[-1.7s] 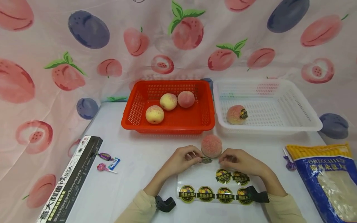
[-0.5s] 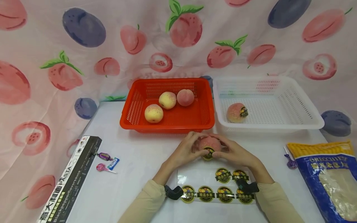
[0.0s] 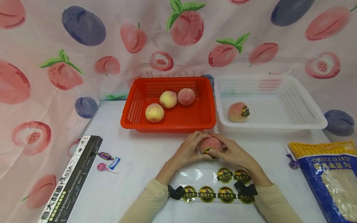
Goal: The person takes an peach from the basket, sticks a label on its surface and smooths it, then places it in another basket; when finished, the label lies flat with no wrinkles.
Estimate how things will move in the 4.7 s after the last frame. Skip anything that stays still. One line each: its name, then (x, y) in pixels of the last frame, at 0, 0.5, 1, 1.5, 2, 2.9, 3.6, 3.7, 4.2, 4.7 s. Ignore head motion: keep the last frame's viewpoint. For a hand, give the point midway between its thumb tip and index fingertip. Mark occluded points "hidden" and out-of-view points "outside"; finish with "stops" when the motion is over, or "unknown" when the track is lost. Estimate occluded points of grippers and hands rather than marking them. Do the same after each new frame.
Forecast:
pink and yellow peach: (211, 147) (211, 147) (210, 149) (211, 150) (207, 151) (202, 151) (201, 151) (202, 150) (218, 142) (228, 124)
round black and gold label: (209, 152) (210, 154) (210, 156) (211, 158) (214, 158) (210, 151) (209, 149) (210, 148) (228, 139) (238, 119)
left hand: (212, 148) (212, 149) (209, 148) (208, 151) (206, 152) (208, 155) (206, 156) (207, 155) (224, 145) (234, 127)
right hand: (210, 143) (213, 141) (211, 149) (212, 149) (215, 148) (283, 132) (286, 126) stops

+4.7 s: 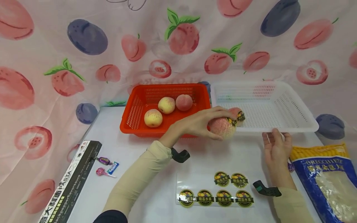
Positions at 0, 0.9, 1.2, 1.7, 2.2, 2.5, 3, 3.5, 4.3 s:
pink and yellow peach: (223, 127) (238, 107) (245, 105) (253, 100) (259, 107) (260, 108) (257, 115) (265, 109) (265, 109)
round black and gold label: (232, 122) (248, 103) (256, 101) (262, 98) hidden hidden hidden hidden hidden
left hand: (229, 129) (245, 110) (252, 107) (258, 105) (266, 111) (265, 113) (261, 113) (252, 106) (231, 127)

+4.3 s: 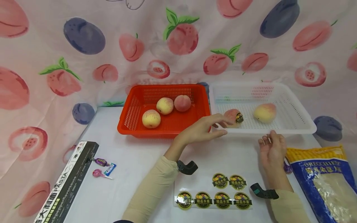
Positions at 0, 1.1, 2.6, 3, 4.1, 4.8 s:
left hand: (230, 129) (174, 141) (155, 132) stops
right hand: (273, 132) (277, 129) (184, 98) (180, 102) (177, 105) (177, 105)

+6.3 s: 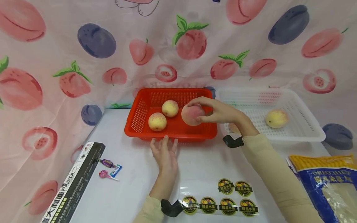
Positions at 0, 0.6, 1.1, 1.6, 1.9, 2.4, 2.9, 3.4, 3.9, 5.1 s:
pink peach: (192, 114) (203, 127) (209, 138) (214, 150) (212, 158) (210, 156) (210, 152) stops
round black and gold label: (226, 186) (226, 186) (226, 186) (226, 186) (226, 186) (226, 186) (226, 186) (216, 182) (216, 187) (206, 162)
clear sheet of round labels: (217, 196) (217, 196) (217, 196) (217, 196) (217, 196) (217, 196) (217, 196) (208, 191) stops
left hand: (163, 135) (164, 135) (164, 135) (164, 135) (164, 135) (183, 148) (207, 180) (203, 177) (205, 175) (203, 160)
right hand: (194, 113) (205, 127) (212, 140) (214, 151) (211, 157) (211, 151) (227, 176) (220, 180) stops

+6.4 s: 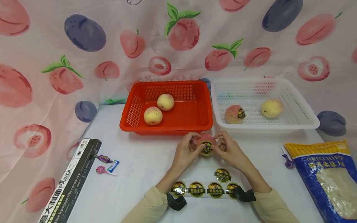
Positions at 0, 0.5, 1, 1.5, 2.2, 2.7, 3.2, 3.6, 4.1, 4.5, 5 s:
pink peach: (206, 143) (206, 145) (206, 145) (206, 144) (206, 144) (205, 145) (203, 148) (202, 152) (196, 153) (197, 143) (206, 124)
round black and gold label: (206, 148) (206, 148) (205, 149) (206, 148) (206, 148) (205, 148) (208, 152) (207, 156) (200, 155) (198, 145) (209, 125)
left hand: (204, 142) (207, 145) (204, 144) (204, 144) (204, 143) (200, 141) (204, 148) (205, 152) (201, 154) (201, 146) (211, 127)
right hand: (213, 144) (208, 144) (209, 145) (208, 143) (210, 142) (209, 141) (236, 137) (279, 130) (279, 126) stops

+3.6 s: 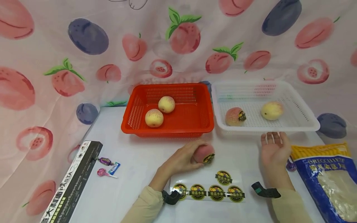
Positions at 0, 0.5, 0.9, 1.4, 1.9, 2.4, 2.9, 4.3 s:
pink peach: (204, 154) (197, 155) (198, 145) (208, 126) (223, 116) (232, 113) (241, 110) (260, 112)
round black and gold label: (209, 159) (201, 157) (200, 147) (210, 126) (226, 116) (237, 113) (245, 113) (264, 114)
left hand: (206, 154) (202, 156) (203, 148) (213, 129) (228, 118) (238, 115) (248, 114) (264, 116)
right hand: (280, 132) (280, 128) (282, 128) (280, 127) (280, 127) (280, 127) (278, 127) (275, 126)

